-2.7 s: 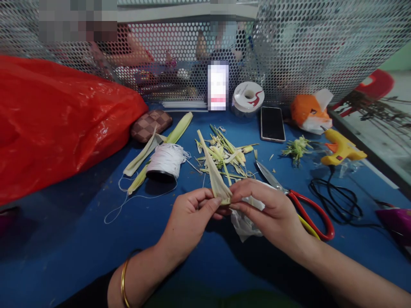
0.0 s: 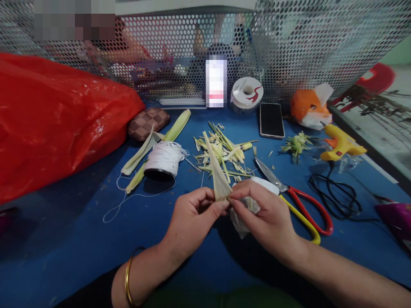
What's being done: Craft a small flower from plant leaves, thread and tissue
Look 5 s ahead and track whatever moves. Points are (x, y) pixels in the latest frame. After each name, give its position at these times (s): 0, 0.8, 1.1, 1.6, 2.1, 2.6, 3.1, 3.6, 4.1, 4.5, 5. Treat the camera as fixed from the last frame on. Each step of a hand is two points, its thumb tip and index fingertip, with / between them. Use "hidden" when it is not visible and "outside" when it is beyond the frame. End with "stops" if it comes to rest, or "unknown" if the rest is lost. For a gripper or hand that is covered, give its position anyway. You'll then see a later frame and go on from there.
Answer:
left hand: (231, 202)/(228, 206) (225, 199)/(224, 205) (227, 198)/(229, 210) (229, 204)/(231, 210) (225, 197)/(228, 211) (223, 198)/(223, 214) (227, 204)/(227, 210) (223, 198)/(220, 210) (225, 200)/(225, 207) (227, 206)/(224, 209) (222, 200)/(221, 215)
right hand: (234, 199)/(233, 204) (233, 201)/(224, 202) (233, 199)/(231, 202) (234, 200)/(233, 204) (231, 199)/(227, 203) (232, 198)/(231, 203) (233, 197)/(232, 200) (230, 202)/(228, 205) (231, 200)/(231, 204) (232, 198)/(233, 202) (229, 202)/(226, 205)

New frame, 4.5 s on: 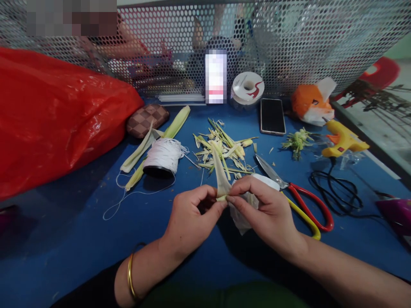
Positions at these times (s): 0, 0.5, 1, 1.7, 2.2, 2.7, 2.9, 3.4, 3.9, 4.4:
right hand: (232, 195)/(233, 199) (229, 198)/(225, 202) (231, 197)/(230, 201) (233, 194)/(234, 195) (232, 194)/(230, 197) (234, 197)/(226, 203) (233, 196)/(227, 204) (231, 195)/(233, 199) (230, 195)/(235, 186) (233, 196)/(224, 203)

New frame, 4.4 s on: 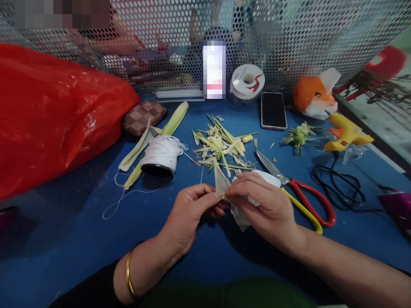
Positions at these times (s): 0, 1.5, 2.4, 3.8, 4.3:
pale green husk leaf: (222, 184) (224, 193) (222, 191) (221, 194) (225, 195)
left hand: (225, 194)/(222, 203) (224, 195)/(227, 196) (227, 196)/(226, 195) (227, 197)/(227, 195) (227, 201)/(230, 199)
right hand: (233, 194)/(224, 201) (230, 193)/(232, 187) (230, 194)/(230, 201) (230, 194)/(228, 199) (231, 192)/(235, 196)

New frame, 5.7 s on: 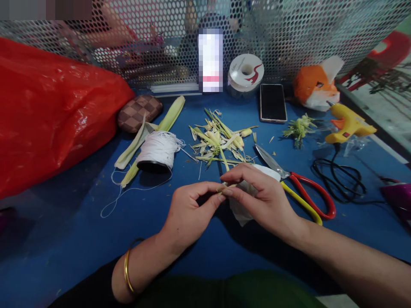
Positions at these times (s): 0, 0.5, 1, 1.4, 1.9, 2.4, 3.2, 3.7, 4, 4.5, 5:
pale green husk leaf: (225, 188) (223, 191) (225, 192) (228, 190) (228, 189) (229, 190) (229, 189) (231, 197) (229, 195) (231, 194) (230, 191)
left hand: (224, 195)/(230, 192) (227, 194)/(229, 194) (223, 193)/(229, 196) (219, 190)/(224, 192) (218, 192)/(224, 194) (225, 193)/(228, 193) (228, 194)/(230, 198) (227, 201)/(232, 210) (233, 201)/(231, 201) (233, 203)/(234, 203) (226, 201)/(232, 197)
right hand: (226, 187)/(224, 185) (229, 189)/(225, 195) (227, 193)/(224, 195) (225, 190)/(228, 193) (223, 192)/(229, 190) (225, 193)/(229, 194) (227, 190)/(230, 192) (228, 197)/(231, 199) (226, 193)/(232, 198) (227, 193)/(230, 198) (227, 194)/(233, 198)

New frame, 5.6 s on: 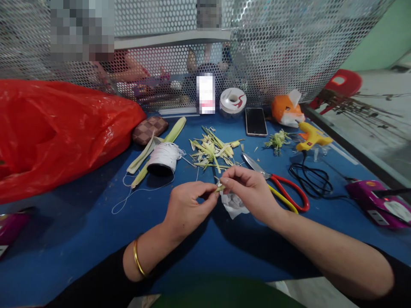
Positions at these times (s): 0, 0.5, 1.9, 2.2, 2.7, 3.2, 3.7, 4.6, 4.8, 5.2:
pale green husk leaf: (220, 187) (220, 183) (218, 183) (220, 185) (219, 183) (215, 181) (208, 178) (216, 184) stops
red and yellow handled scissors: (269, 176) (269, 176) (269, 176) (269, 176) (269, 176) (269, 176) (266, 176) (251, 206) stops
left hand: (218, 193)/(222, 193) (217, 191)/(221, 191) (222, 190)/(219, 193) (219, 186)/(220, 193) (217, 188)/(219, 183) (214, 186)/(215, 188) (209, 181)/(208, 183) (216, 188)/(214, 192) stops
right hand: (220, 178)/(224, 184) (223, 173)/(230, 185) (220, 186)/(215, 175) (221, 185)/(217, 177) (221, 185)/(220, 180) (237, 182)/(237, 174) (280, 192)/(276, 171) (248, 222)/(241, 194) (247, 222)/(240, 193) (247, 224)/(239, 197)

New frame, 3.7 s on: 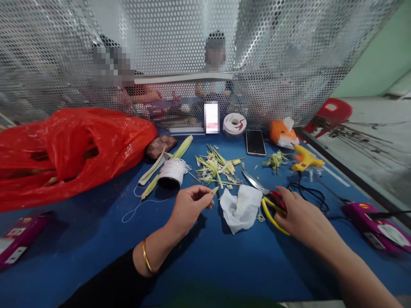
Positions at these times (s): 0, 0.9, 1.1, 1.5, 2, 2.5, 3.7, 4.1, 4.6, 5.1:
pale green husk leaf: (214, 192) (220, 198) (221, 198) (221, 199) (221, 199) (218, 195) (217, 200) (217, 200) (217, 201) (220, 204)
red and yellow handled scissors: (267, 193) (252, 220) (253, 222) (253, 223) (253, 224) (262, 216) (245, 223) (244, 224) (251, 226) (279, 205)
left hand: (214, 195)/(213, 197) (220, 201)/(219, 205) (221, 203)/(219, 207) (220, 204)/(221, 205) (220, 204)/(220, 207) (218, 200)/(218, 201) (220, 200)/(215, 195) (219, 200)/(216, 196) (217, 198)/(216, 198) (221, 201)/(216, 202)
right hand: (281, 209)/(276, 189) (250, 237)/(243, 209) (248, 236)/(242, 208) (248, 238)/(241, 211) (250, 239)/(244, 211) (255, 229)/(252, 204) (241, 236)/(241, 207) (241, 236)/(240, 208) (249, 230)/(249, 208) (283, 215)/(289, 204)

